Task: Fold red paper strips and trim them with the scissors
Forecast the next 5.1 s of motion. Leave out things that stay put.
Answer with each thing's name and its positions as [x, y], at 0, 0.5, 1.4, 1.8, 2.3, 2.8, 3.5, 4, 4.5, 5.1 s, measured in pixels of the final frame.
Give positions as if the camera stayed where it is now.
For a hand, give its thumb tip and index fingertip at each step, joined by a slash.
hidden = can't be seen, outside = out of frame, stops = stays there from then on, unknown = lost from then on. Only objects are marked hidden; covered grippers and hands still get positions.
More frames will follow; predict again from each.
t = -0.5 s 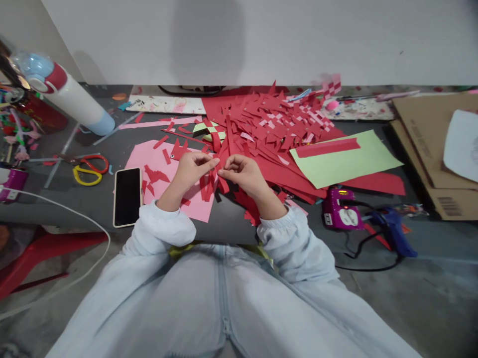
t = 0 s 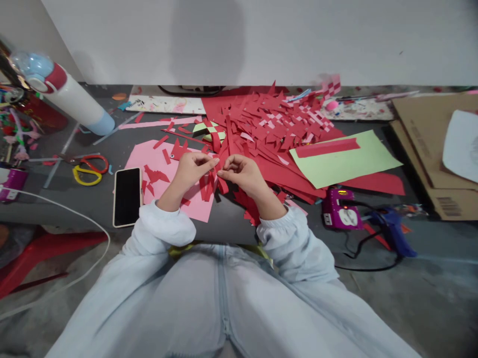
red paper strip: [219, 170] [213, 167] [211, 166] [211, 166] [210, 163] [211, 166] [206, 167] hidden hidden hidden
red paper strip: hidden hidden hidden hidden hidden hidden hidden [232, 160] [225, 153] [218, 163]
left hand: [222, 160]/[213, 170] [216, 153]/[209, 163] [208, 147]/[203, 159] [209, 146]/[203, 160] [206, 145]/[201, 157] [208, 147]/[203, 155] [203, 149]/[196, 157] [211, 166]/[211, 169] [210, 162]/[210, 166] [219, 153]/[211, 170]
right hand: [215, 174]/[226, 170] [214, 176]/[216, 183] [212, 181]/[219, 187] [214, 180]/[222, 185] [214, 174]/[218, 182] [212, 181]/[218, 186] [226, 166]/[225, 172] [246, 162]/[232, 154] [239, 164]/[225, 159] [217, 175]/[221, 179]

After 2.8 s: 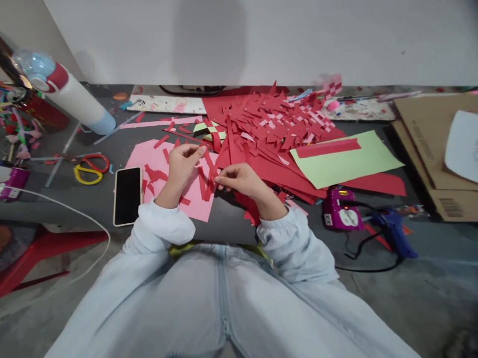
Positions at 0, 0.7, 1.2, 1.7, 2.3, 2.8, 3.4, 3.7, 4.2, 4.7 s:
red paper strip: hidden hidden [233, 159] [225, 153] [218, 163] [217, 160] [221, 164] [223, 160] [217, 168] [216, 168]
left hand: [209, 146]/[203, 154] [203, 149]/[196, 157] [211, 165]/[211, 168] [210, 162]/[210, 166] [219, 153]/[211, 169] [215, 162]/[210, 172] [223, 168]/[219, 179] [220, 167]/[220, 171] [222, 160]/[215, 165] [220, 158]/[214, 164]
right hand: [212, 180]/[218, 186] [226, 166]/[225, 171] [246, 162]/[233, 154] [239, 164]/[226, 159] [217, 174]/[222, 178] [217, 173]/[219, 177] [220, 167]/[224, 163] [221, 164]/[226, 166] [213, 174]/[219, 176] [212, 175]/[218, 178]

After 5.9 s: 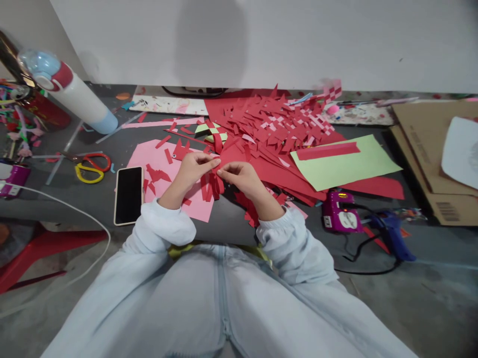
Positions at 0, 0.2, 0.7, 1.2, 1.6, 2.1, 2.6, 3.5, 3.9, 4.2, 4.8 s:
left hand: [223, 161]/[217, 167] [223, 161]/[217, 168] [223, 162]/[217, 168] [223, 161]/[217, 168] [222, 161]/[215, 169] [224, 161]/[213, 170] [222, 161]/[212, 170] [224, 159]/[212, 169] [223, 159]/[211, 168] [219, 156]/[211, 163] [217, 153]/[209, 161]

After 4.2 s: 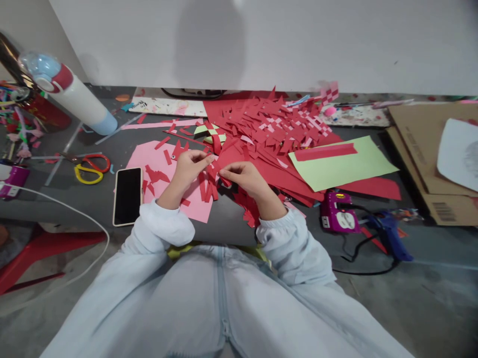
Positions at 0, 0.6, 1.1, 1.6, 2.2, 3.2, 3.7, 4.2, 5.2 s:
red paper strip: [215, 168] [213, 169] [213, 169] [210, 165] [211, 167] [205, 155] [209, 158] [203, 187] [214, 186]
left hand: [218, 157]/[210, 164] [216, 154]/[209, 162] [216, 152]/[208, 162] [205, 145]/[197, 155] [206, 146]/[199, 157] [197, 138]/[192, 152] [200, 138]/[194, 149] [209, 166]/[202, 170] [223, 163]/[221, 167]
right hand: [218, 173]/[220, 178] [215, 177]/[220, 179] [215, 177]/[220, 180] [215, 177]/[219, 181] [218, 181]/[223, 185] [213, 188]/[225, 191] [219, 190]/[224, 194] [232, 176]/[242, 182] [224, 180]/[225, 190]

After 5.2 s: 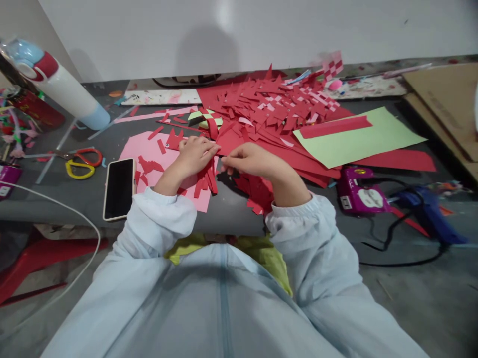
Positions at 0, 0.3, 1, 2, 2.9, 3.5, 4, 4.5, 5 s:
red paper strip: [211, 174] [208, 169] [211, 151] [216, 155] [221, 157] stops
left hand: [218, 147]/[218, 153] [207, 140]/[211, 146] [212, 133]/[213, 136] [215, 146]/[212, 140] [223, 153]/[218, 161] stops
right hand: [219, 163]/[222, 174] [228, 148]/[231, 157] [211, 159]/[209, 161] [212, 151]/[221, 158] [218, 145]/[220, 148] [220, 148]/[218, 142] [221, 147]/[222, 144] [220, 147]/[223, 146] [220, 147]/[223, 148]

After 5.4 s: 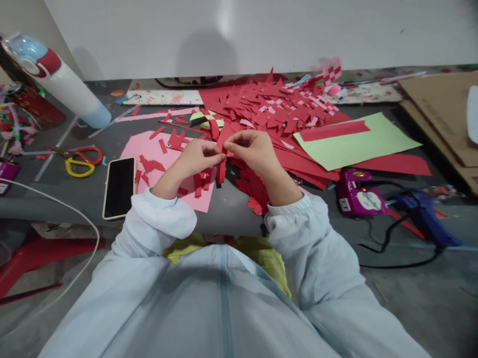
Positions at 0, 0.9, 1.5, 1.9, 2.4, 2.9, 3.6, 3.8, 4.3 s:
red paper strip: [223, 158] [223, 157] [224, 153] [232, 145] [234, 143] [233, 143] hidden hidden hidden
red paper strip: hidden hidden hidden hidden hidden hidden [250, 155] [249, 156] [235, 150]
left hand: [226, 157]/[220, 163] [225, 155]/[219, 165] [226, 158]/[220, 162] [228, 163]/[221, 166] [229, 163]/[219, 166] [225, 160]/[214, 166] [216, 152]/[203, 161] [216, 146]/[202, 161] [225, 149]/[217, 155]
right hand: [222, 146]/[226, 148] [223, 147]/[231, 140] [226, 141]/[237, 138] [243, 124]/[253, 128] [249, 118]/[251, 123] [251, 118]/[256, 123] [246, 149]/[260, 153] [244, 153]/[256, 155] [228, 153]/[238, 157]

